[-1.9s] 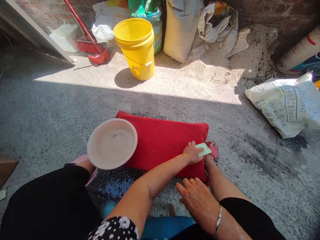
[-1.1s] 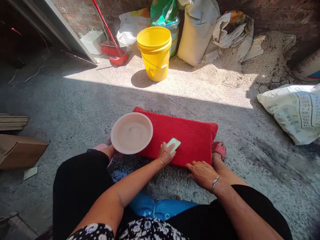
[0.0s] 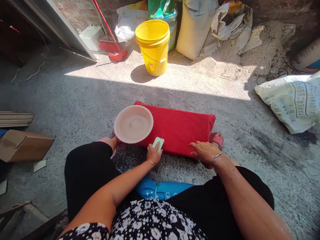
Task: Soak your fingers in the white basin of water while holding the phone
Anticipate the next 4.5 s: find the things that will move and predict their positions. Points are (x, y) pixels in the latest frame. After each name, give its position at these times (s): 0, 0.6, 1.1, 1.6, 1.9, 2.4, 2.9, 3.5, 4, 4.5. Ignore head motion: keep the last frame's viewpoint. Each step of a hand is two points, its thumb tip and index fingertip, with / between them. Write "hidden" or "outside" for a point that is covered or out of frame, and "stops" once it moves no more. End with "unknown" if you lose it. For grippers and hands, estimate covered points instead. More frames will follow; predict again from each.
pale green rectangular scrub brush: (158, 145) (175, 147) (184, 144) (189, 135) (196, 167) (166, 159) (145, 148) (160, 125) (166, 116) (187, 117)
left hand: (163, 152)/(162, 144) (177, 157)/(178, 148) (186, 154)/(187, 146) (192, 143)/(192, 136) (192, 173)/(195, 167) (162, 167)/(166, 159) (126, 123)/(129, 116) (112, 120)/(116, 113) (118, 121)/(123, 116) (124, 123)/(129, 119)
right hand: (192, 153)/(191, 147) (198, 151)/(196, 144) (202, 150)/(200, 143) (203, 150)/(201, 144) (197, 154)/(195, 146) (168, 167)/(163, 157) (148, 152)/(147, 143) (158, 130)/(161, 125) (166, 122)/(167, 116) (185, 122)/(189, 117)

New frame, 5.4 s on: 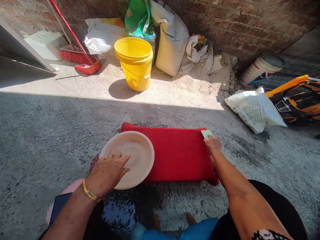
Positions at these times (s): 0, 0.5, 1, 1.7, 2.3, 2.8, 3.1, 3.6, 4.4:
pale green rectangular scrub brush: (207, 136) (153, 138) (170, 140) (193, 143) (161, 151) (211, 153) (167, 159) (195, 154) (185, 158)
left hand: (126, 168)/(130, 157) (127, 169)/(131, 159) (129, 171)/(133, 160) (128, 171)/(132, 161) (131, 169)/(134, 158) (131, 170)/(135, 160) (131, 169)/(134, 160) (132, 170)/(136, 160) (133, 168)/(137, 157)
right hand: (199, 138)/(202, 134) (155, 144)/(154, 138) unknown

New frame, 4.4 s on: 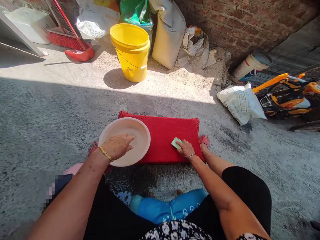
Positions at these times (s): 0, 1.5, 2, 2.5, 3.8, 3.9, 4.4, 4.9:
pale green rectangular scrub brush: (178, 143) (167, 159) (152, 162) (197, 163) (170, 157) (187, 157) (144, 165) (192, 163)
left hand: (131, 146)/(134, 139) (159, 151)/(161, 150) (131, 141)/(135, 138) (131, 146)/(134, 142) (135, 147)/(136, 142) (134, 148)/(136, 142) stops
right hand: (178, 150)/(176, 142) (167, 160)/(162, 156) (156, 167)/(152, 159) (198, 165)/(196, 159) (174, 163)/(170, 156) (191, 163)/(188, 156) (148, 168)/(145, 165) (194, 166)/(193, 163)

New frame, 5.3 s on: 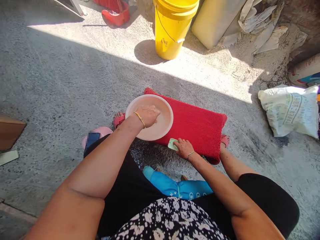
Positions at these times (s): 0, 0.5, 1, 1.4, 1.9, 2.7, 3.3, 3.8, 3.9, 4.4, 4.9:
pale green rectangular scrub brush: (174, 145) (182, 140) (210, 149) (174, 136) (211, 146) (215, 148) (222, 148) (226, 158) (221, 154) (191, 138) (213, 140)
right hand: (177, 152)/(175, 145) (185, 146)/(184, 140) (210, 153)/(210, 148) (177, 141)/(176, 136) (212, 151)/(211, 146) (220, 154)/(218, 147) (223, 150)/(221, 146) (224, 158)/(223, 157) (223, 158)/(221, 155) (194, 143)/(192, 139) (217, 144)/(214, 141)

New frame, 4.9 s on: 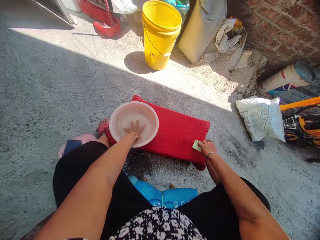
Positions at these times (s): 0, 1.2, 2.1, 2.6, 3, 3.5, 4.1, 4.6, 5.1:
pale green rectangular scrub brush: (198, 146) (213, 129) (208, 132) (160, 120) (199, 133) (181, 117) (212, 130) (163, 121) (211, 138)
right hand: (201, 150)/(199, 147) (211, 128)/(213, 128) (211, 135)/(210, 133) (163, 125)/(160, 120) (202, 139)/(200, 134) (182, 122)/(182, 117) (214, 133)/(214, 131) (165, 127)/(163, 121) (214, 142)/(213, 139)

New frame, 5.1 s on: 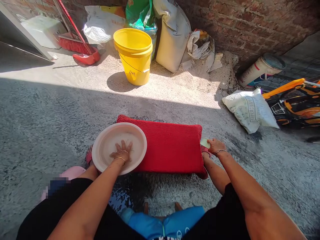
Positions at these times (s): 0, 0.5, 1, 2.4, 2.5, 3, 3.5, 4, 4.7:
pale green rectangular scrub brush: (206, 143) (153, 145) (208, 150) (149, 174) (138, 178) (183, 175) (142, 169) (213, 159) (200, 152)
right hand: (209, 147)/(207, 143) (158, 151)/(155, 145) (211, 153)/(209, 149) (154, 182)/(150, 173) (143, 183)/(140, 178) (187, 179)/(183, 176) (148, 177)/(146, 168) (213, 163)/(212, 159) (204, 158)/(201, 151)

